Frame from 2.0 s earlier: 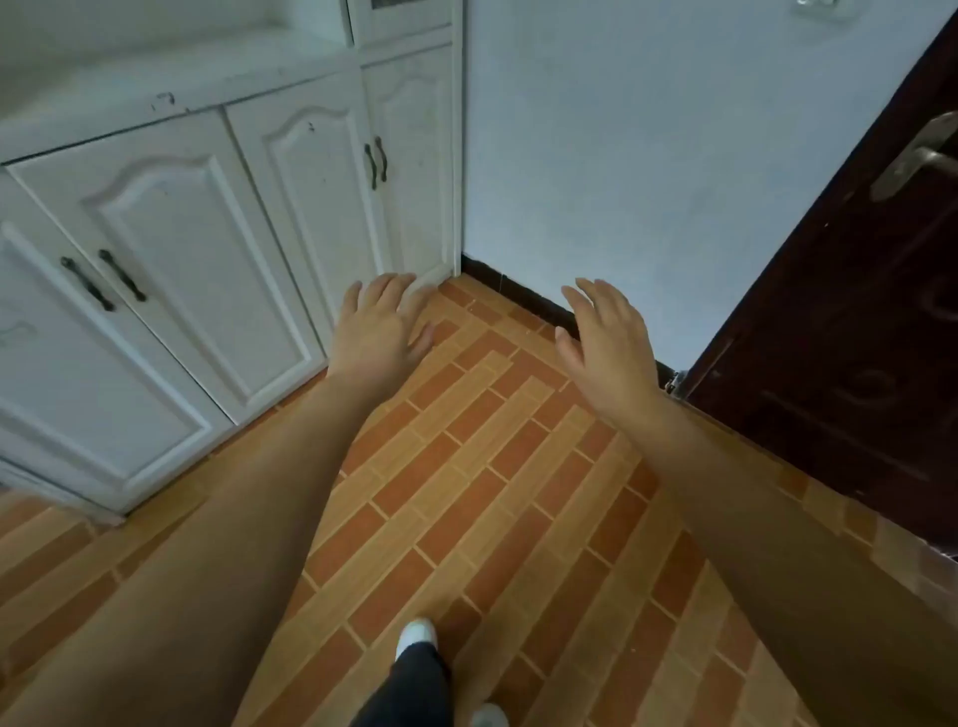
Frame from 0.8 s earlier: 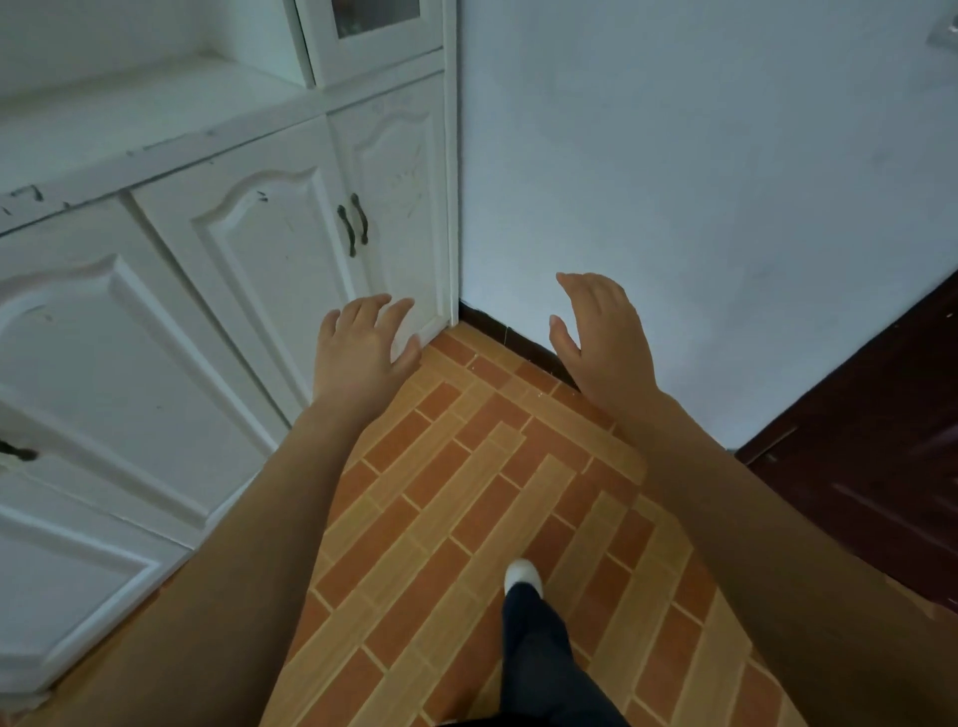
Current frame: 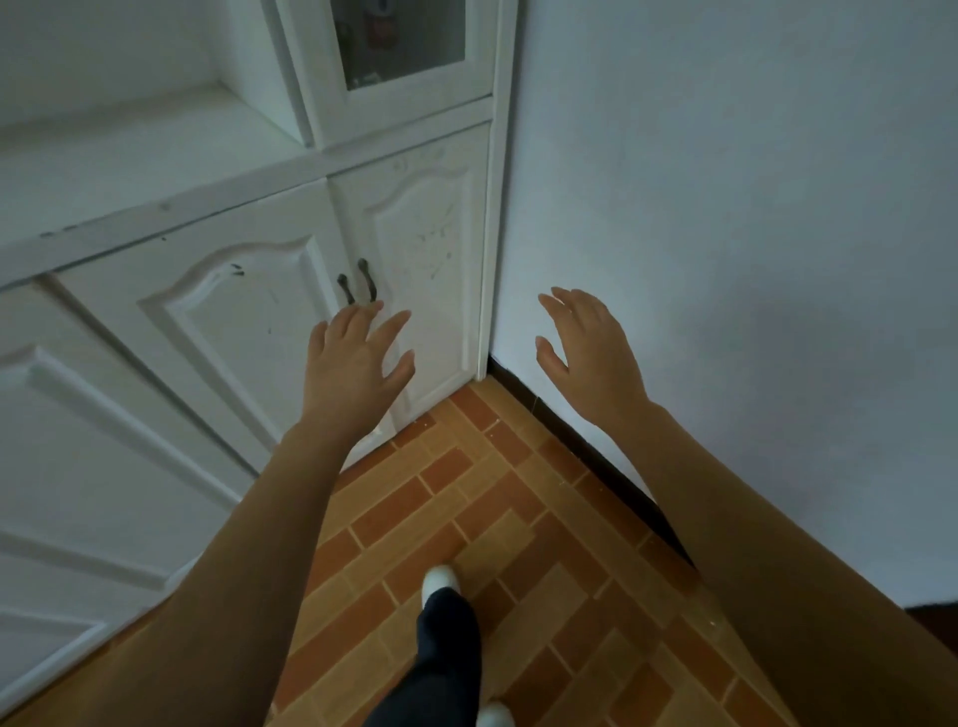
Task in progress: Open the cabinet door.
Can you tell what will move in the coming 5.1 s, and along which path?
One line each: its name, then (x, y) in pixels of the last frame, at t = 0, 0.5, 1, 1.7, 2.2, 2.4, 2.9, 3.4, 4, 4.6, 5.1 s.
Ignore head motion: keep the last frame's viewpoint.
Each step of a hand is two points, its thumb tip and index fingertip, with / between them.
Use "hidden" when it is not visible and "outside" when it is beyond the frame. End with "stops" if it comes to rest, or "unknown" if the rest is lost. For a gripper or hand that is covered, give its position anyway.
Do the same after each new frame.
white cabinet door with glass panel: (397, 54) (397, 54) (397, 54) (397, 54) (397, 54) (397, 54) (397, 54) (397, 54) (397, 54) (397, 54) outside
left hand: (407, 350)/(399, 310) (380, 248)/(372, 216) (360, 213)/(345, 181) (286, 34)/outside outside outside outside outside outside stops
right hand: (539, 334)/(546, 305) (473, 231)/(482, 216) (449, 187)/(456, 167) (402, 17)/outside outside outside outside outside outside outside outside

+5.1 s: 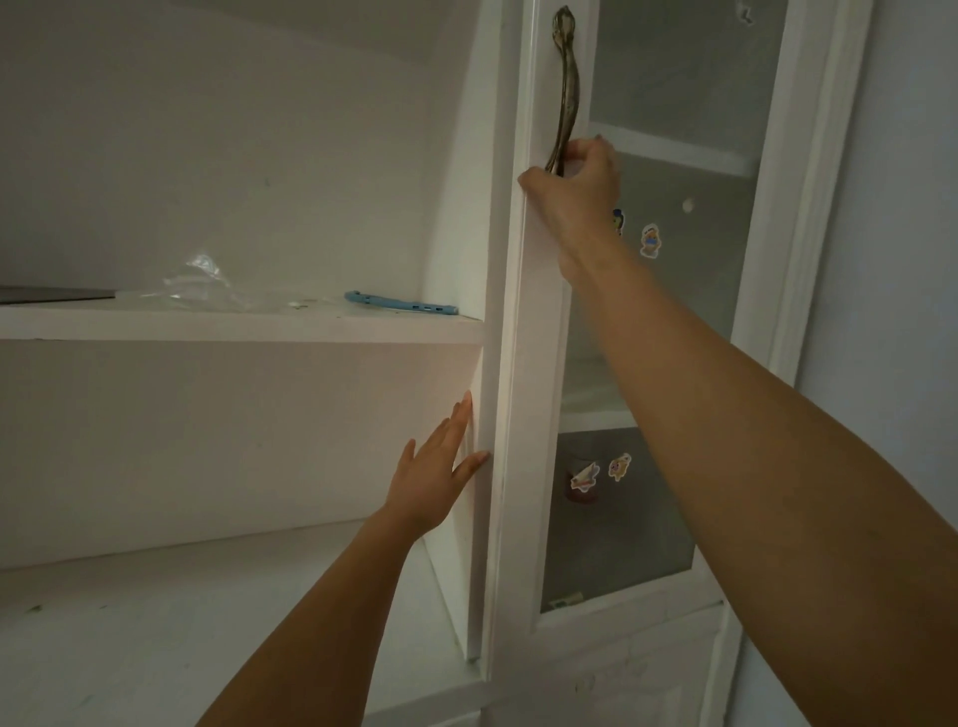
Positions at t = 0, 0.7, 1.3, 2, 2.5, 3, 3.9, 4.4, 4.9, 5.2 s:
white cabinet door with glass panel: (674, 262) (681, 249) (685, 242) (687, 238) (735, 228) (752, 217) (761, 262) (781, 287) outside outside
left hand: (487, 449)/(463, 394) (486, 449)/(463, 394) (487, 449)/(463, 394) (488, 447)/(461, 394) (485, 446)/(460, 391) (482, 452)/(452, 396) (530, 575)/(542, 507) (546, 574)/(558, 530) (635, 632)/(630, 564) (715, 641)/(713, 560)
right hand: (515, 181)/(543, 158) (531, 174)/(547, 155) (543, 168)/(546, 141) (557, 142)/(555, 140) (614, 118)/(607, 113) (617, 116)/(612, 112) (563, 269)/(639, 185) (562, 391)/(622, 278) (689, 417)/(774, 286) (811, 443)/(936, 307)

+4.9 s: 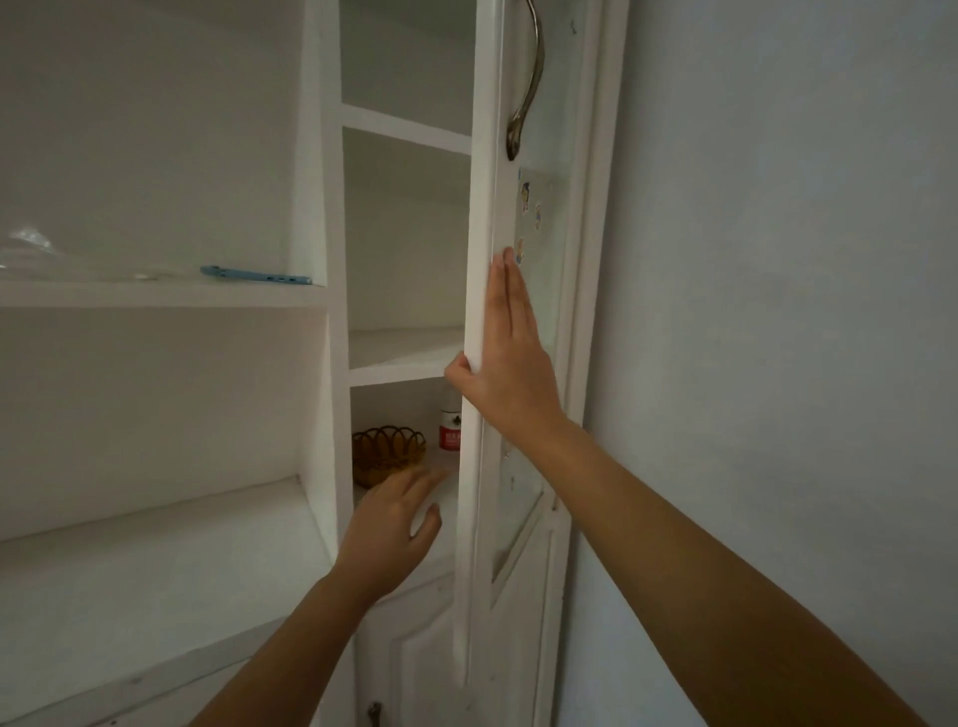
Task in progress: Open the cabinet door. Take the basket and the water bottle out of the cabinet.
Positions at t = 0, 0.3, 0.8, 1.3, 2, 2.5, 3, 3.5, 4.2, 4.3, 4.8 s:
white cabinet door with glass panel: (531, 255) (572, 258) (659, 289) (701, 296) (700, 309) (694, 312) (659, 402) stops
left hand: (439, 505)/(446, 466) (498, 505)/(502, 454) (616, 520)/(617, 464) (680, 516)/(678, 459) (690, 514)/(700, 465) (641, 497)/(651, 449) (447, 531)/(444, 491) (378, 563)/(372, 524) (420, 556)/(413, 521) (428, 545)/(419, 512) (436, 523)/(425, 494)
right hand: (460, 347)/(499, 253) (525, 355)/(573, 264) (693, 373)/(724, 304) (798, 392)/(818, 315) (823, 404)/(827, 346) (786, 401)/(798, 352) (571, 507)/(567, 463) (501, 554)/(501, 510) (503, 521)/(494, 497) (507, 510)/(499, 487) (501, 481)/(499, 466)

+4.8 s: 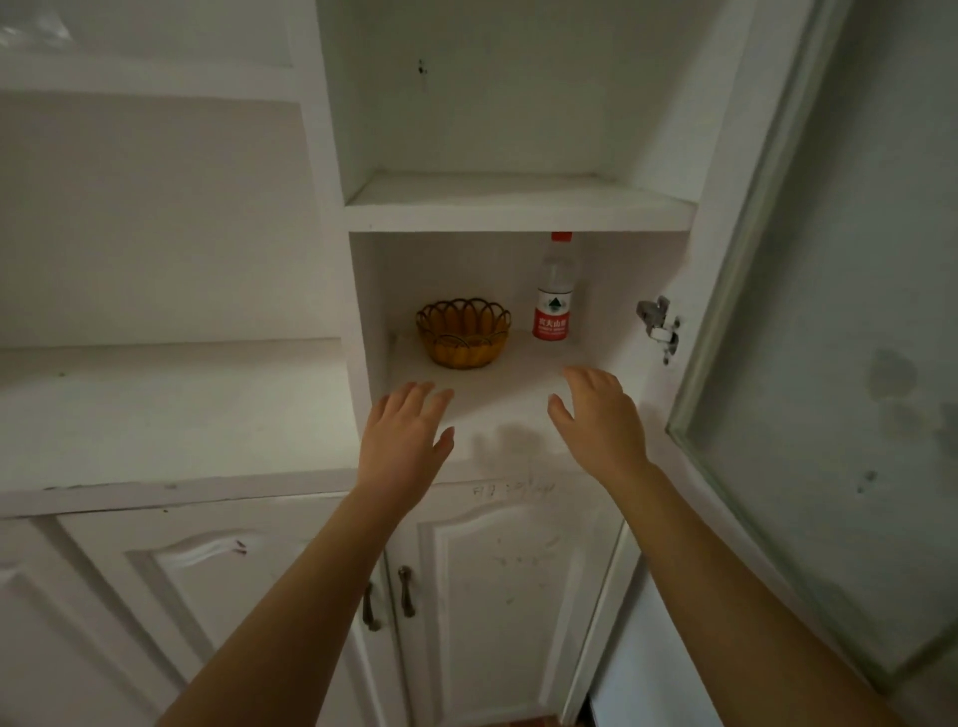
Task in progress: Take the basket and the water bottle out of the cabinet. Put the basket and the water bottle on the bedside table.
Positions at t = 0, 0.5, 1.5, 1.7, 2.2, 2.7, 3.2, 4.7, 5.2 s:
yellow woven basket: (463, 333) (463, 333) (460, 329) (460, 329) (460, 357) (448, 399) (335, 516) hidden hidden
water bottle with red cap: (555, 291) (555, 291) (556, 295) (559, 299) (570, 334) (580, 365) (540, 483) hidden hidden
left hand: (451, 426)/(447, 387) (467, 376)/(463, 348) (463, 364)/(466, 352) (467, 346)/(468, 338) (459, 400)/(466, 387) (461, 436)/(458, 419) (343, 588)/(341, 568) unknown
right hand: (554, 394)/(564, 373) (556, 345)/(573, 335) (537, 310)/(561, 301) (537, 314)/(565, 306) (543, 355)/(579, 343) (552, 395)/(595, 370) (500, 536)/(560, 485) unknown

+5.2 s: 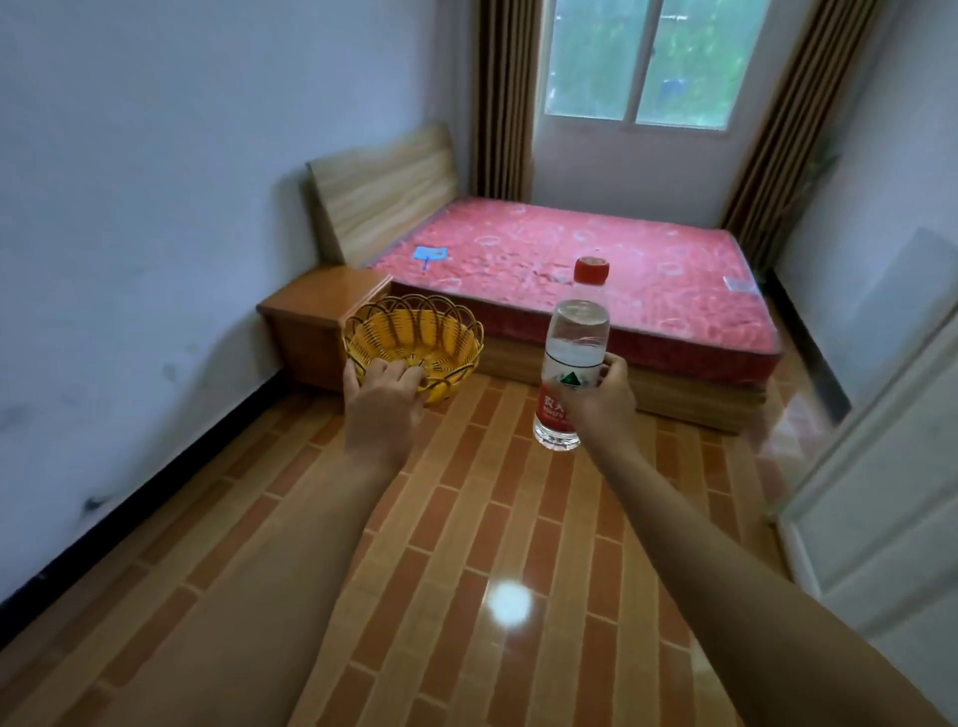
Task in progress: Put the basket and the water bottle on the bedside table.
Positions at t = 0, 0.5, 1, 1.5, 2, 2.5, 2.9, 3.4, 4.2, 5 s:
yellow woven basket: (413, 346) (359, 313) (363, 260) (342, 229) (318, 203) (304, 196) (290, 188) (285, 199) (279, 270) (277, 287)
water bottle with red cap: (573, 355) (461, 305) (450, 240) (428, 211) (386, 185) (366, 172) (351, 159) (342, 165) (313, 229) (295, 248)
left hand: (419, 397)/(417, 387) (356, 355)/(355, 345) (368, 287)/(367, 278) (352, 248)/(350, 241) (325, 218)/(323, 212) (315, 207)/(313, 202) (309, 195)/(305, 192) (307, 205)/(304, 202) (298, 275)/(295, 273) (295, 293)/(292, 291)
right hand: (543, 382)/(585, 356) (447, 337)/(483, 315) (441, 269)/(466, 255) (422, 237)/(440, 228) (384, 211)/(399, 203) (362, 194)/(374, 187) (349, 182)/(355, 175) (339, 187)/(342, 181) (312, 247)/(315, 242) (296, 267)/(299, 260)

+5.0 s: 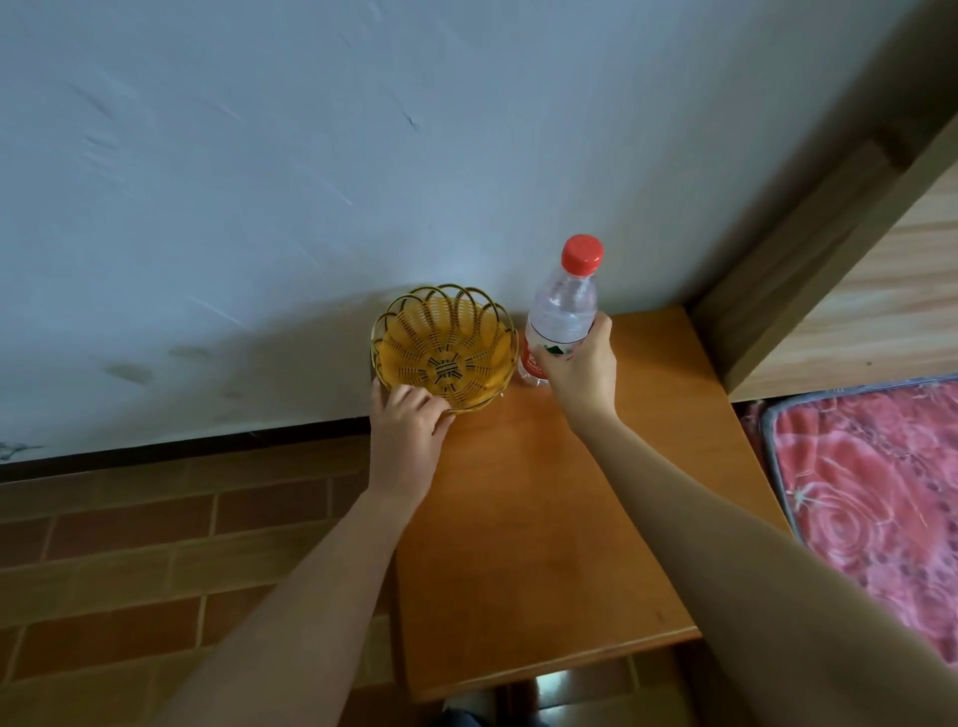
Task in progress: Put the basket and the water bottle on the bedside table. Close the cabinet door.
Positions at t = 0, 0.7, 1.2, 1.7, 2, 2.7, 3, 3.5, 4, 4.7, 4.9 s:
water bottle with red cap: (560, 315) (563, 312) (603, 339) (603, 339) (603, 339) (603, 339) (603, 339) hidden hidden hidden hidden
left hand: (448, 424)/(443, 418) (443, 439)/(440, 426) (449, 438)/(445, 394) unknown
right hand: (532, 345)/(576, 318) (532, 348)/(579, 310) (584, 364)/(628, 311) unknown

